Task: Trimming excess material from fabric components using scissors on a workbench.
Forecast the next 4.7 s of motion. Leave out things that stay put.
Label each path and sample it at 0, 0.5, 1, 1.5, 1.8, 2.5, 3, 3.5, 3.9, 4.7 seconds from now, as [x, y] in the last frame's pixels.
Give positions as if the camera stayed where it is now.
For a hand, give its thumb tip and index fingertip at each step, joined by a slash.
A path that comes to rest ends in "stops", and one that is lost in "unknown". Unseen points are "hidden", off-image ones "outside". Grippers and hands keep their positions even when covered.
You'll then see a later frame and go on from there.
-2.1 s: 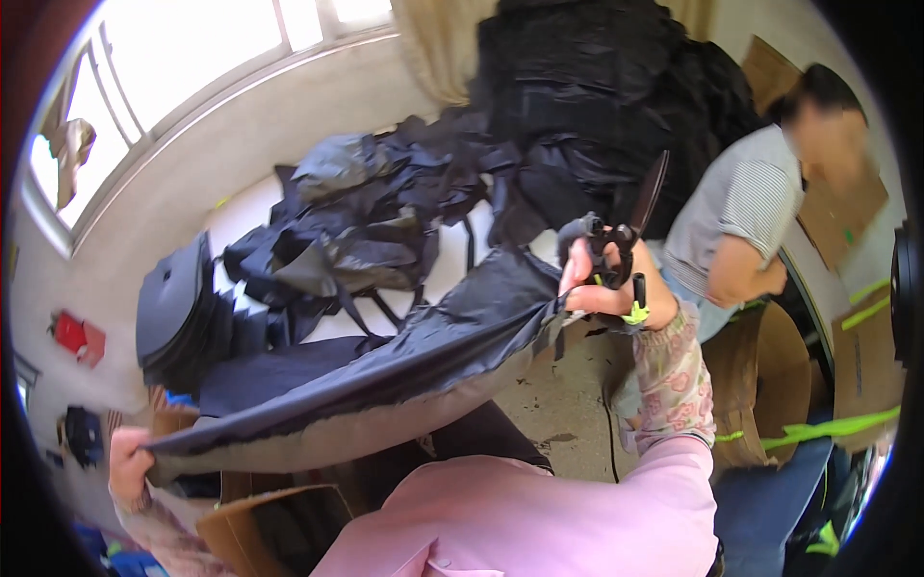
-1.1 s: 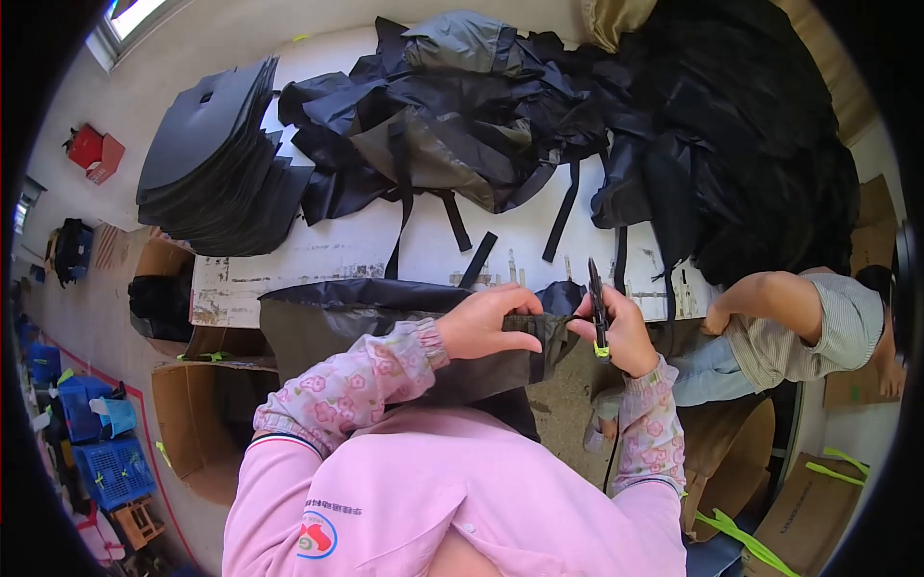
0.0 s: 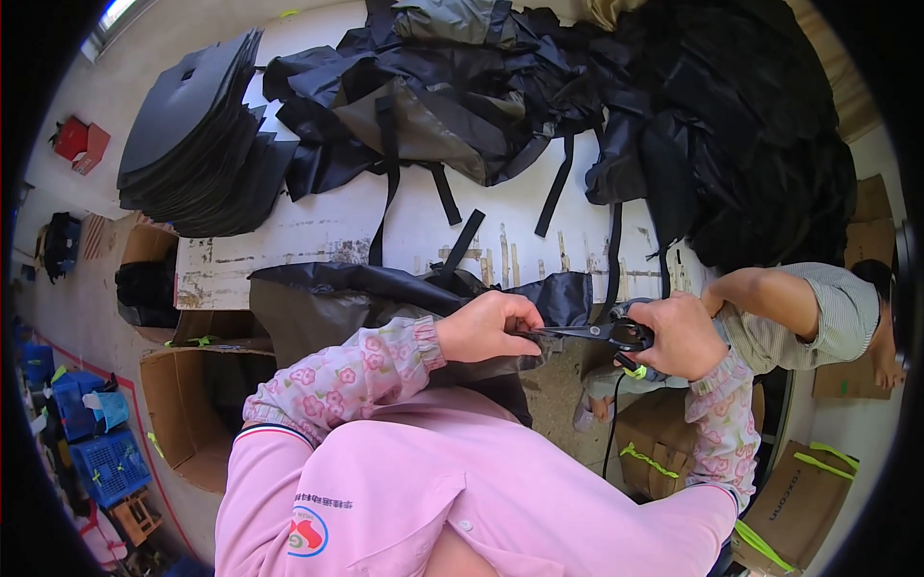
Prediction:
black scissors with green tag: [599, 332] [576, 293] [607, 266] [574, 269] [459, 299] [458, 310] [589, 245] [529, 262] [502, 269] [521, 277]
olive and black fabric piece: [397, 310] [382, 315] [422, 330] [413, 331] [393, 346] [390, 353] [376, 279] [376, 211] [373, 208] [360, 243]
left hand: [538, 354]/[535, 340] [497, 347]/[496, 323] [377, 310]/[378, 313] [363, 309]/[365, 302] [376, 324]/[375, 313] [381, 329]/[380, 318] [318, 196]/[316, 186] [474, 300]/[493, 272] [461, 265]/[468, 257] [465, 291]/[464, 272]
right hand: [628, 354]/[645, 329] [564, 330]/[580, 310] [590, 300]/[606, 286] [575, 299]/[595, 277] [488, 323]/[502, 282] [481, 342]/[511, 304] [573, 270]/[591, 251] [509, 277]/[529, 259] [477, 281]/[491, 265] [498, 291]/[519, 276]

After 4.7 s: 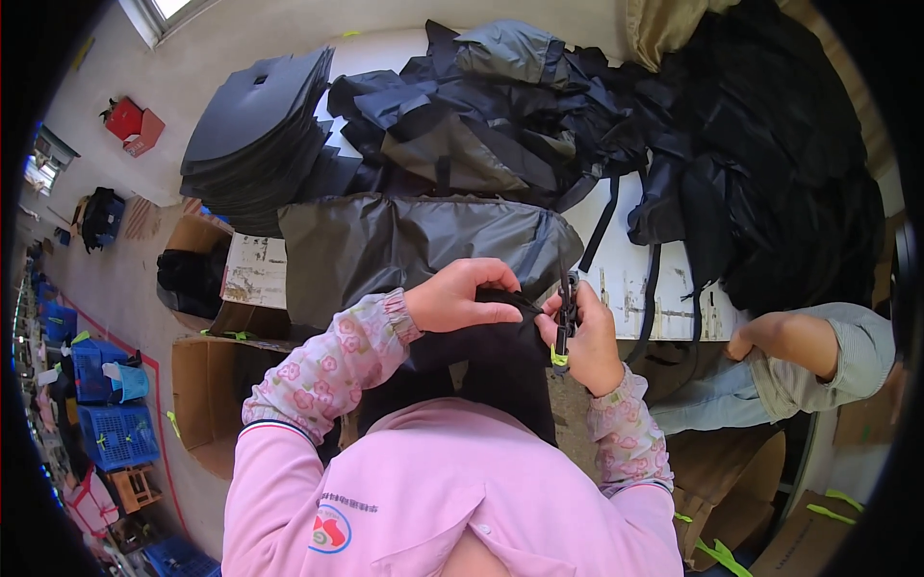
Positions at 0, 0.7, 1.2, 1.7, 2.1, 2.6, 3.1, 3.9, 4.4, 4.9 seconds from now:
black scissors with green tag: [564, 306] [568, 324] [567, 329] [567, 328] [568, 331] [559, 314] [585, 321] [549, 286] [611, 203] [684, 176]
olive and black fabric piece: [419, 260] [419, 268] [420, 267] [422, 267] [423, 263] [434, 282] [433, 287] [147, 293] [184, 296] [184, 296]
olive and black fabric piece: [459, 151] [459, 151] [459, 151] [459, 151] [459, 151] [459, 151] [459, 151] [459, 151] [459, 151] [541, 152]
left hand: [512, 314]/[513, 297] [516, 327]/[515, 317] [515, 333]/[515, 324] [515, 332]/[514, 321] [517, 335]/[517, 326] [466, 290]/[474, 271] [355, 342]/[343, 316] [85, 291]/[79, 287] [347, 236]/[350, 224] [446, 140]/[444, 126]
right hand: [542, 318]/[563, 305] [581, 357]/[606, 323] [582, 359]/[603, 333] [577, 362]/[602, 333] [577, 360]/[605, 337] [541, 335]/[562, 322] [563, 333]/[579, 328] [523, 305]/[537, 291] [585, 205]/[606, 210] [639, 175]/[655, 180]

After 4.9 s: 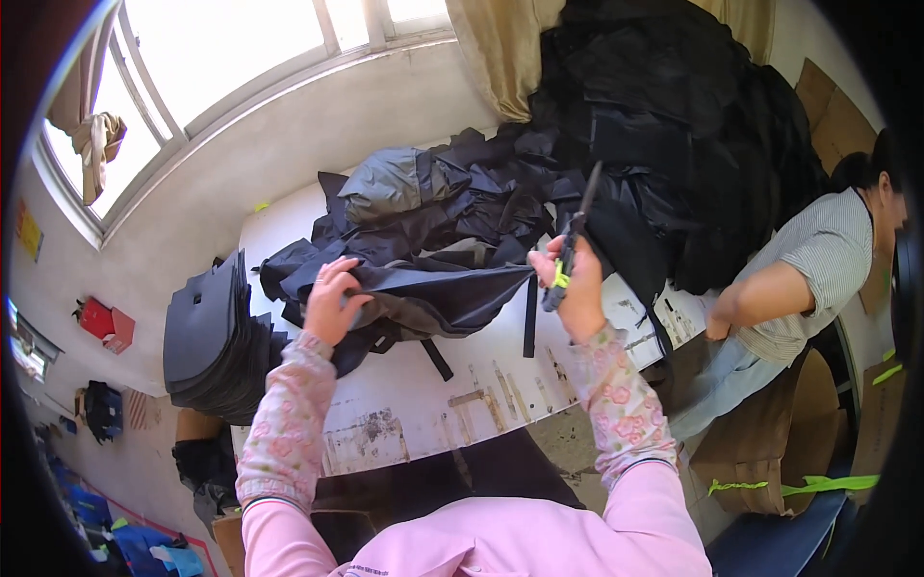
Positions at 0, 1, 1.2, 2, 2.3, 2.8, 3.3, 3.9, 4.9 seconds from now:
black scissors with green tag: [575, 235] [594, 350] [530, 371] [593, 322] [577, 352] [538, 380] [573, 356] [582, 343] [435, 423]
olive and black fabric piece: [430, 296] [398, 422] [402, 427] [447, 424] [439, 446] [446, 457] [444, 457] [441, 449] [399, 484]
left hand: [366, 300]/[359, 289] [291, 404]/[283, 407] [298, 411]/[289, 413] [449, 427]/[440, 403] [477, 395]/[476, 394] [455, 391]/[467, 396] [410, 416]/[417, 417] [378, 425]/[370, 415] [385, 447]/[391, 439]
right hand: [533, 259]/[551, 253] [559, 384]/[585, 367] [508, 404]/[548, 388] [569, 341]/[583, 339] [551, 369]/[565, 361] [524, 407]/[534, 388] [557, 387]/[567, 374] [572, 369]/[581, 358] [457, 445]/[459, 405]

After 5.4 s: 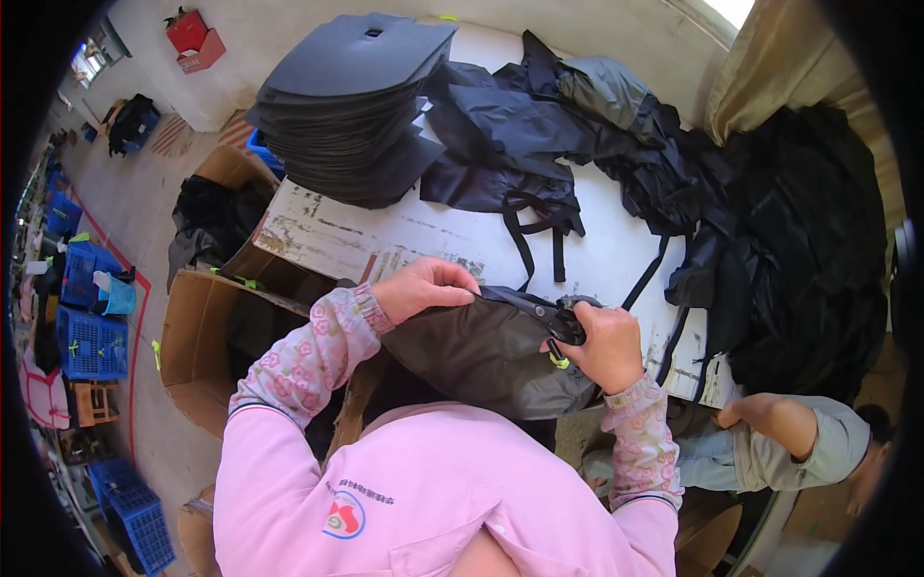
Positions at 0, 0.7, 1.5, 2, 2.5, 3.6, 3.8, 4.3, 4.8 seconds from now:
black scissors with green tag: [549, 316] [580, 376] [620, 371] [603, 353] [600, 356] [587, 370] [590, 371] [586, 359] [565, 320]
olive and black fabric piece: [476, 351] [452, 268] [455, 267] [447, 270] [448, 272] [459, 297] [461, 299] [415, 316] [137, 200]
left hand: [468, 298]/[476, 295] [489, 388]/[516, 370] [537, 330]/[550, 318] [538, 343]/[554, 329] [538, 350]/[554, 340] [423, 346]/[424, 349] [377, 325]/[387, 342] [254, 276]/[263, 260] [105, 182]/[111, 174]
right hand: [553, 347]/[584, 325] [555, 391]/[580, 388] [611, 387]/[644, 378] [611, 382]/[636, 357] [614, 384]/[636, 362] [577, 382]/[587, 375] [579, 381]/[590, 375] [558, 379]/[577, 368] [541, 345]/[555, 336]

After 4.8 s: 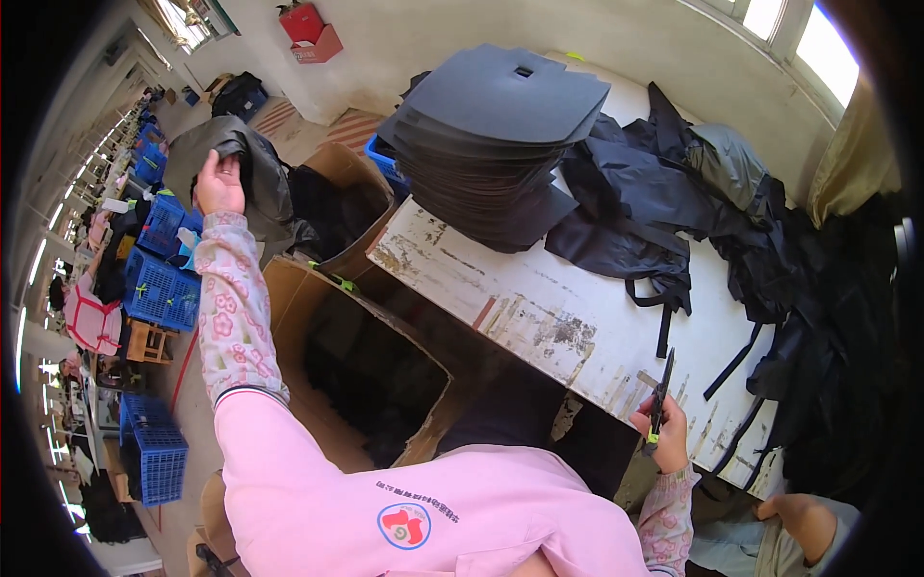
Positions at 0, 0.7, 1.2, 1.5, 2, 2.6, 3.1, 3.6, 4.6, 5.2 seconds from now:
black scissors with green tag: [660, 397] [693, 400] [667, 377] [681, 395] [712, 419] [719, 381] hidden hidden [705, 420] [703, 424]
olive and black fabric piece: [243, 176] [319, 213] stops
olive and black fabric piece: hidden hidden hidden hidden [714, 362] [706, 343] [841, 420] [796, 362] [616, 394] [613, 399]
bundle of grey and black fabric: [729, 166] [729, 166] [710, 145] [793, 139] [679, 258] [664, 237] [662, 246] stops
left hand: [213, 155]/[219, 149] [693, 210]/[686, 191] [693, 110]/[686, 103] [793, 106]/[790, 90] [621, 352]/[643, 342] [670, 183]/[681, 175] [690, 419]/[719, 367] [675, 378]/[682, 361] [549, 361]/[558, 338] [534, 366]/[534, 354]
right hand: [632, 416]/[646, 410] [667, 392]/[674, 397] [657, 377]/[659, 384] [668, 384]/[673, 386] [695, 404]/[702, 407] [703, 380]/[718, 379] unknown

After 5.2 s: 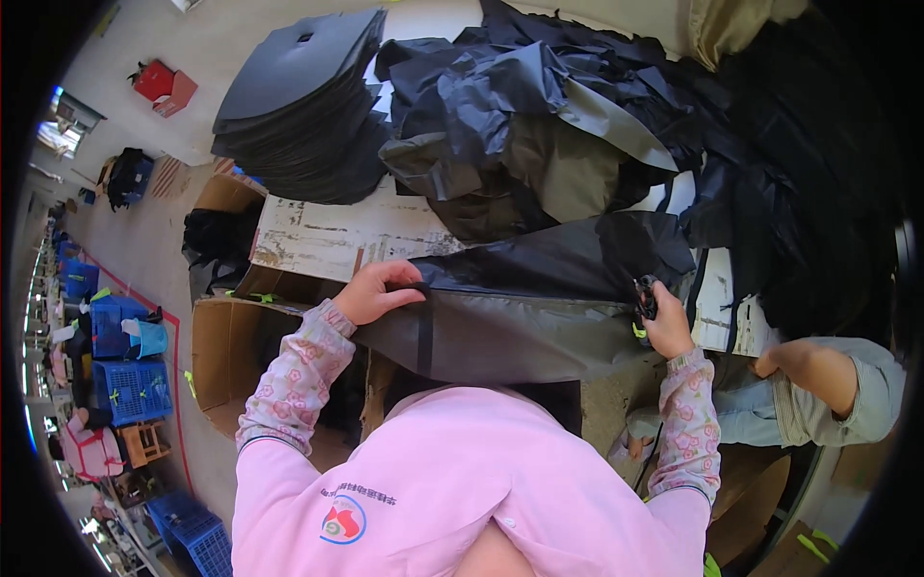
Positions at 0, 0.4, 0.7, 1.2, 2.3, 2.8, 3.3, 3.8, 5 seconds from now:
black scissors with green tag: [642, 297] [614, 289] [520, 297] [514, 302] [516, 312] [552, 306] [563, 304] [579, 306] [569, 313]
olive and black fabric piece: [520, 303] [515, 308] [514, 313] [506, 320] [515, 318] [525, 316] [535, 314] [525, 318] [528, 318]
left hand: [419, 301]/[415, 289] [425, 305]/[423, 298] [440, 309]/[443, 300] [445, 313]/[448, 301] [453, 318]/[457, 310] [460, 329]/[460, 310] [462, 324]/[476, 315] [451, 315]/[473, 305] [443, 318]/[467, 308]
right hand: [641, 313]/[647, 295] [602, 311]/[627, 283] [538, 332]/[557, 284] [529, 337]/[551, 297] [527, 345]/[552, 308] [545, 337]/[564, 312] [551, 345]/[565, 323] [591, 339]/[606, 300] [588, 343]/[601, 309]

